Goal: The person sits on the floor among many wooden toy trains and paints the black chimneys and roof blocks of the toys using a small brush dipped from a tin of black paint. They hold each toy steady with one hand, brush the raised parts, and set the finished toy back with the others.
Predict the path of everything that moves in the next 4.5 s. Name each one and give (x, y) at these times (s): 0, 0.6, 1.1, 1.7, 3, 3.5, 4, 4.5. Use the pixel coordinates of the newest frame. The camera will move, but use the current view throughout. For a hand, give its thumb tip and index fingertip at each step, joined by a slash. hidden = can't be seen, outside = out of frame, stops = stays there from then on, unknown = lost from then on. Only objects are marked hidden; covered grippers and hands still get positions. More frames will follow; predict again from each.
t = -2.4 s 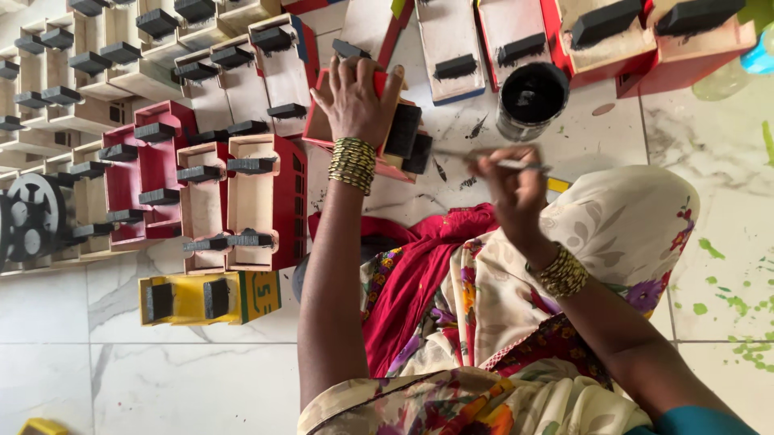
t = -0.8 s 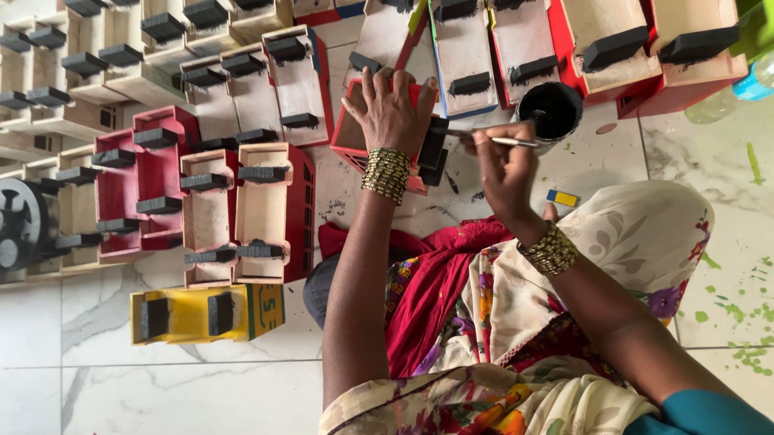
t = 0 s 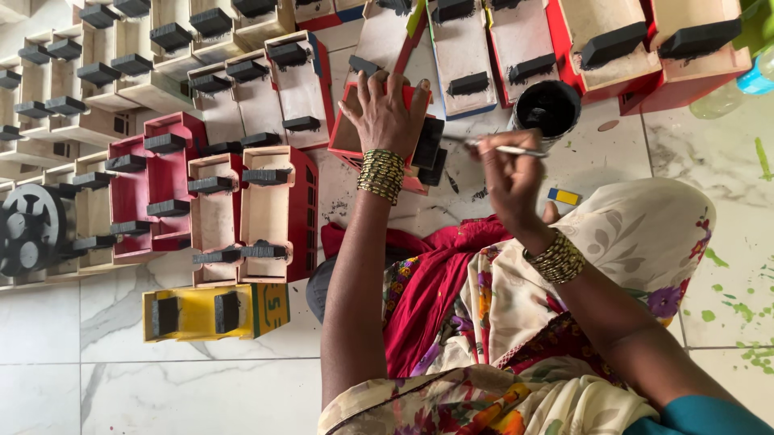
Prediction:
red wooden toy bus with black blocks: (387, 133) (384, 135) (379, 132) (372, 131) (347, 111) (353, 112) (376, 136) (377, 139)
small paintbrush: (496, 147) (507, 186) (500, 177) (518, 161) (435, 174) (459, 172) (494, 143) (468, 148)
left hand: (425, 89)/(404, 85) (421, 88)/(400, 85) (411, 79)/(394, 69) (392, 101)/(366, 66) (353, 81)/(335, 83) (362, 81)/(342, 84) (372, 87)/(330, 91) (397, 94)/(378, 87)
right hand: (484, 148)/(493, 146) (495, 180)/(505, 177) (501, 178)/(508, 175) (519, 163)/(526, 159) (436, 175)/(441, 173) (461, 174)/(467, 171) (497, 139)/(504, 136) (468, 143)/(472, 139)

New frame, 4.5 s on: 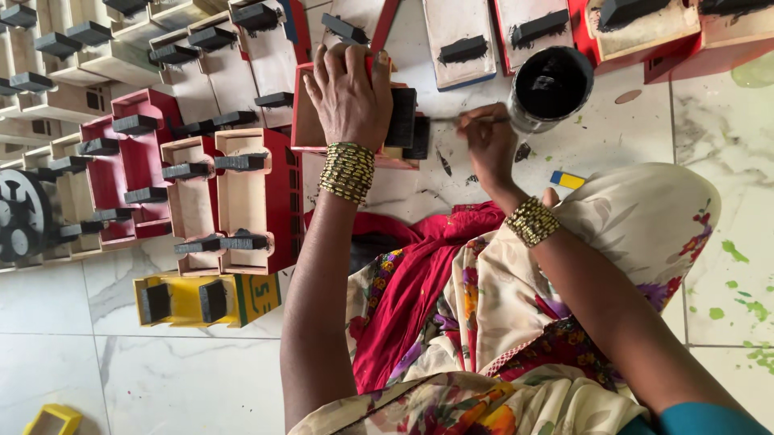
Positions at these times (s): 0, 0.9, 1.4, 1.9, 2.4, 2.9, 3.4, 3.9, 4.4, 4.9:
red wooden toy bus with black blocks: (359, 117) (357, 114) (359, 125) (375, 150) (432, 139) (446, 137) (447, 151) (442, 151) (352, 101) (352, 113)
small paintbrush: (466, 120) (457, 161) (527, 126) (538, 122) (569, 124) (575, 126) (573, 138) (557, 133) (550, 128) (542, 130)
left hand: (382, 62)/(362, 52) (393, 69)/(361, 51) (321, 101)/(293, 91) (349, 192)/(342, 197) (431, 201)/(428, 182) (420, 133)/(394, 131) (350, 114)/(338, 101) (379, 101)/(376, 94) (346, 97)/(339, 78) (382, 74)/(325, 37)
right hand: (466, 114)/(470, 110) (452, 154)/(459, 151) (530, 125)/(542, 122) (537, 109)/(551, 104) (570, 113)/(585, 109) (580, 119)/(599, 118) (576, 136)/(590, 132) (560, 132)/(574, 129) (556, 126)/(568, 122) (547, 130)/(559, 127)

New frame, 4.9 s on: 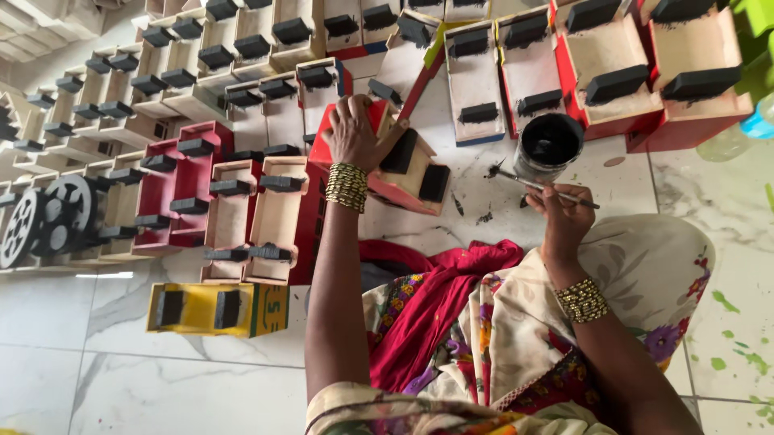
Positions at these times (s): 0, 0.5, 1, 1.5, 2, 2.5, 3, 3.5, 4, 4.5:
red wooden toy bus with black blocks: (381, 157) (400, 156) stops
small paintbrush: (544, 188) (495, 171) (492, 179) (484, 209) (492, 183) (492, 194) (479, 206) (478, 208) (476, 189) (482, 191)
left hand: (410, 129)/(367, 98) (451, 120)/(428, 100) (449, 126)/(424, 109) (446, 120)/(422, 108) (434, 121)/(414, 108) (435, 117)/(414, 103) (438, 116)/(418, 91) (440, 119)/(419, 105) stops
right hand: (548, 188)/(558, 187) (490, 167)/(498, 163) (498, 183)/(499, 180) (481, 209)/(486, 208) (503, 188)/(501, 185) (498, 196)/(500, 191) (477, 207)/(480, 207) (479, 206)/(480, 203) (477, 191)/(471, 190) (479, 195)/(476, 194)

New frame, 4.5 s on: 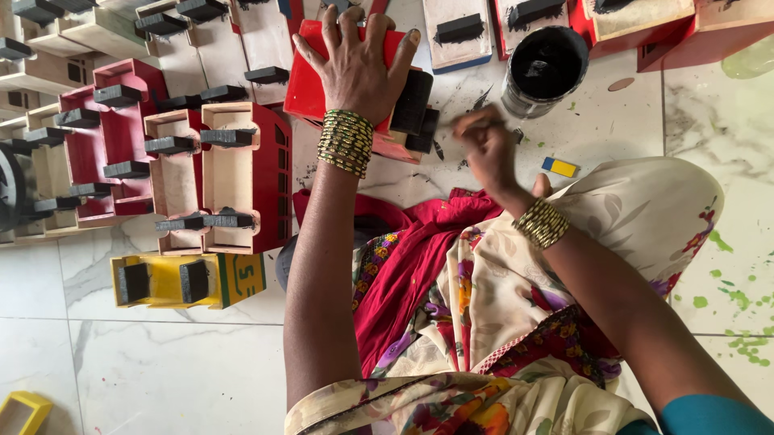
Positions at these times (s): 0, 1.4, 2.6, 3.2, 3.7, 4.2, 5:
small paintbrush: (466, 124) (458, 145) (481, 104) (482, 100) (488, 109) (460, 121) (470, 120)
left hand: (412, 41)/(386, 24) (409, 44)/(386, 30) (408, 44)/(393, 37) stops
right hand: (462, 129)/(459, 129) (461, 144)/(461, 144) (463, 100)/(478, 96) (471, 94)/(489, 93) (466, 108)/(480, 108) (452, 116)/(462, 115) (454, 119)/(464, 120)

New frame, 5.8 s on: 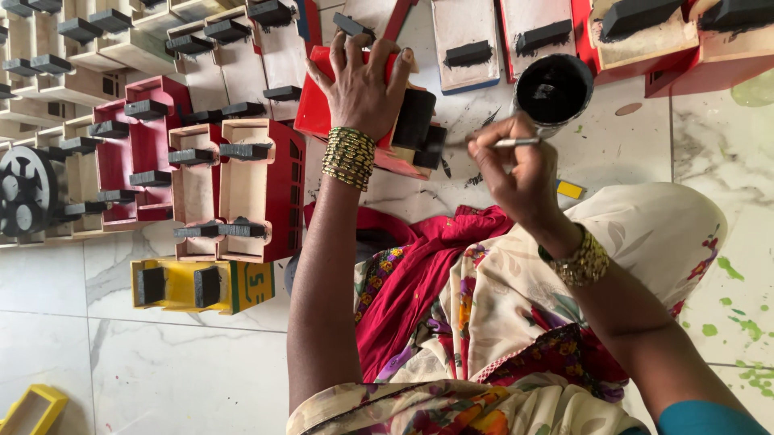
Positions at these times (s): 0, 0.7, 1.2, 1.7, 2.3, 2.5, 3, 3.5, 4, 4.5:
small paintbrush: (486, 144) (500, 117) (484, 114) (474, 163) (436, 178) (438, 182) (436, 177) (493, 147) (475, 155) (491, 130)
left hand: (407, 60)/(396, 50) (410, 62)/(401, 57) (412, 62)/(401, 56) (409, 42)/(397, 37) (411, 37)/(400, 32) (413, 35)/(401, 32) (414, 38)/(401, 33) (407, 37)/(395, 31) (407, 45)/(397, 39) (407, 51)/(396, 43)
right hand: (478, 144)/(489, 142) (492, 118)/(506, 117) (474, 114)/(483, 114) (467, 165)/(476, 170) (435, 189)/(441, 192) (434, 191)/(447, 197) (436, 188)/(444, 192) (492, 155)/(494, 157) (469, 156)/(478, 159) (483, 126)/(498, 122)

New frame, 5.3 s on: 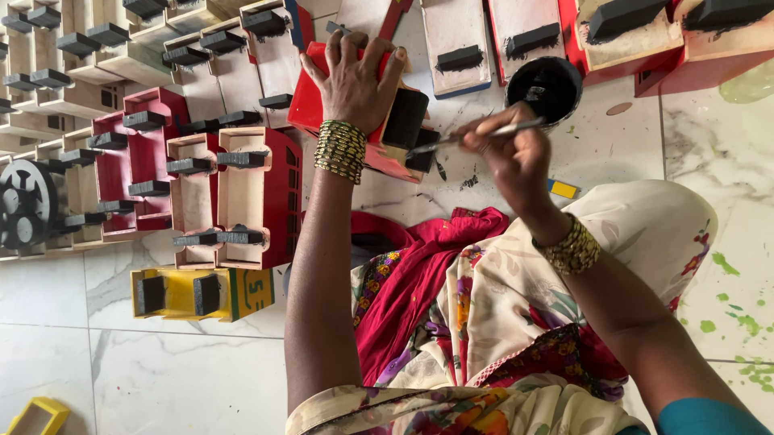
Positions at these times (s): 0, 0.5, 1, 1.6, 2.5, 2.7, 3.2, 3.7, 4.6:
red wooden toy bus with black blocks: (363, 111) (357, 120) (368, 115) (368, 118) (374, 119) (375, 119) (381, 119) (391, 116) (388, 121)
small paintbrush: (476, 135) (518, 95) (521, 103) (457, 161) (464, 143) (444, 180) (466, 147) (482, 133) (468, 189)
left hand: (400, 61)/(390, 52) (358, 65)/(337, 47) (385, 47)/(337, 23) (407, 64)/(355, 27) (415, 66)/(359, 28) (415, 68)/(360, 30) (422, 70)/(396, 48) (432, 67)/(405, 48) (431, 75)/(403, 55)
right hand: (473, 135)/(485, 131) (521, 94)/(534, 91) (527, 102)/(542, 96) (452, 160)/(459, 159) (454, 138)/(459, 141) (437, 177)/(441, 175) (467, 147)/(468, 148) (480, 138)/(488, 137) (466, 191)/(464, 190)

